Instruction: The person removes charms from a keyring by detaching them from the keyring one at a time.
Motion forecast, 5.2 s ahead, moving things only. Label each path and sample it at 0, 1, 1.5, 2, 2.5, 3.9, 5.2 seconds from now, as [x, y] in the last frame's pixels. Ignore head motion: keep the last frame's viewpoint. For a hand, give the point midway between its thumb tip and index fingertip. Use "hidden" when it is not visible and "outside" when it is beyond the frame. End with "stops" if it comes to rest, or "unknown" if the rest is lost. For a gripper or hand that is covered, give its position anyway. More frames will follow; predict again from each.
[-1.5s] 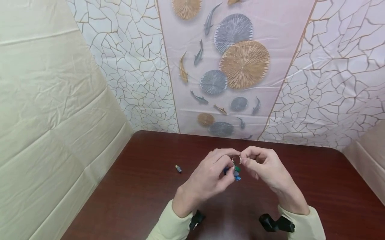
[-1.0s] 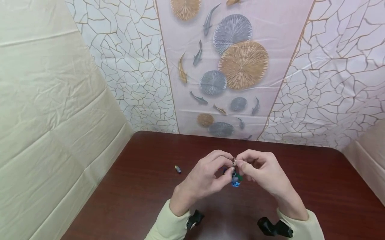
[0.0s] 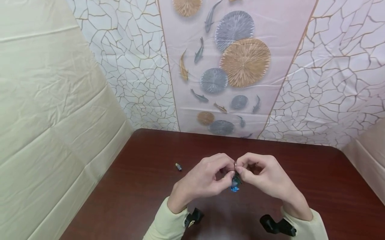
metal keyring with keys: [235, 168] [233, 162] [231, 165] [231, 166] [232, 165] [231, 163] [231, 159]
dark blue charm: hidden [225, 165] [217, 163] [218, 165] [220, 167] [218, 161] [216, 164]
light blue and gray charm: [235, 187] [235, 177] [232, 181] [227, 183] [228, 181] [232, 175] [233, 169]
green charm: [237, 180] hidden hidden hidden hidden [227, 173] [229, 169]
left hand: [235, 173] [235, 166] [232, 161] stops
right hand: [241, 170] [238, 164] [239, 168] [237, 164] [237, 164] [239, 164] [239, 159]

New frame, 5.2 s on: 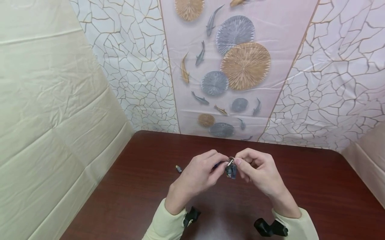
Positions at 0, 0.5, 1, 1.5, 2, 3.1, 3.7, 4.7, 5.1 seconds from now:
dark blue charm: [217, 165] [206, 160] [199, 161] [194, 162] [193, 166] [192, 177] stops
light blue and gray charm: [233, 171] [236, 166] [236, 168] [235, 168] [236, 168] [236, 168] [236, 168] [237, 167] [237, 163]
left hand: [231, 163] [220, 158] [207, 155] [202, 156] [200, 161] [199, 172] [203, 167] [227, 171] [241, 172]

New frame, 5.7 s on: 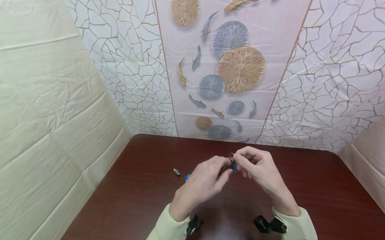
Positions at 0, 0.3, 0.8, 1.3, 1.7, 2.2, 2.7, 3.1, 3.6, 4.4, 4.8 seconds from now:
metal keyring with keys: [232, 159] [231, 158] [231, 159] [231, 158] [232, 159] [230, 163] [230, 169] [229, 173] [229, 176] [228, 169] [227, 168]
green charm: hidden hidden hidden [231, 171] [229, 176] [228, 182] [225, 189] [222, 192] [224, 188] [226, 181] [225, 181]
left hand: [234, 168] [236, 166] [233, 164] [230, 165] [232, 166] [230, 170] [230, 173] [228, 177] [228, 180] [223, 176] [223, 173]
right hand: [238, 157] [237, 157] [237, 158] [238, 157] [239, 157] [235, 161] [235, 167] [235, 174] [236, 178] [234, 168] [232, 169]

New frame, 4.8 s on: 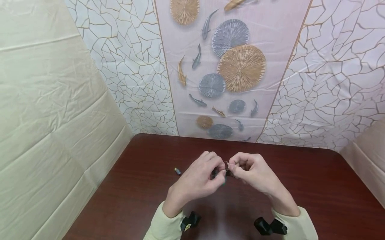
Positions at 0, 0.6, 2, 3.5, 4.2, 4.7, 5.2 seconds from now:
metal keyring with keys: [227, 167] [228, 164] [227, 165] [230, 159] [236, 159] stops
light blue and gray charm: hidden hidden hidden hidden [200, 175] [200, 181] [200, 188]
green charm: [226, 180] [224, 179] [226, 179] [226, 171] [233, 171] stops
left hand: [224, 173] [228, 166] [226, 167] [222, 172] [206, 168] [207, 174] [207, 182]
right hand: [233, 168] [233, 169] [235, 170] [238, 165] [242, 163] stops

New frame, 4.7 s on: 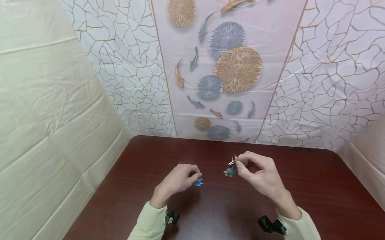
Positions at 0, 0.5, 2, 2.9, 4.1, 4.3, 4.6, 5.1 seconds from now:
metal keyring with keys: [234, 161] [232, 160] [231, 159] [228, 157] [227, 159] stops
light blue and gray charm: [198, 183] [199, 189] [199, 195] stops
left hand: [205, 176] [205, 183] [205, 178] [223, 170] [228, 165] stops
right hand: [241, 164] [239, 163] [237, 161] [233, 159] [233, 161] stops

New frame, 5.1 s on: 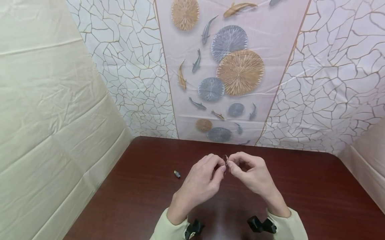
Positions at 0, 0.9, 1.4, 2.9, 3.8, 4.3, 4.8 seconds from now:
metal keyring with keys: [226, 161] [223, 164] [221, 164] [226, 162] [229, 159] [240, 166] [253, 174]
green charm: hidden hidden hidden [221, 176] [222, 178] [221, 181] [222, 195]
left hand: [228, 168] [224, 163] [221, 161] [226, 167] [227, 170] [225, 174] [226, 187]
right hand: [233, 163] [229, 169] [230, 169] [235, 166] [236, 163] [245, 168] [259, 175]

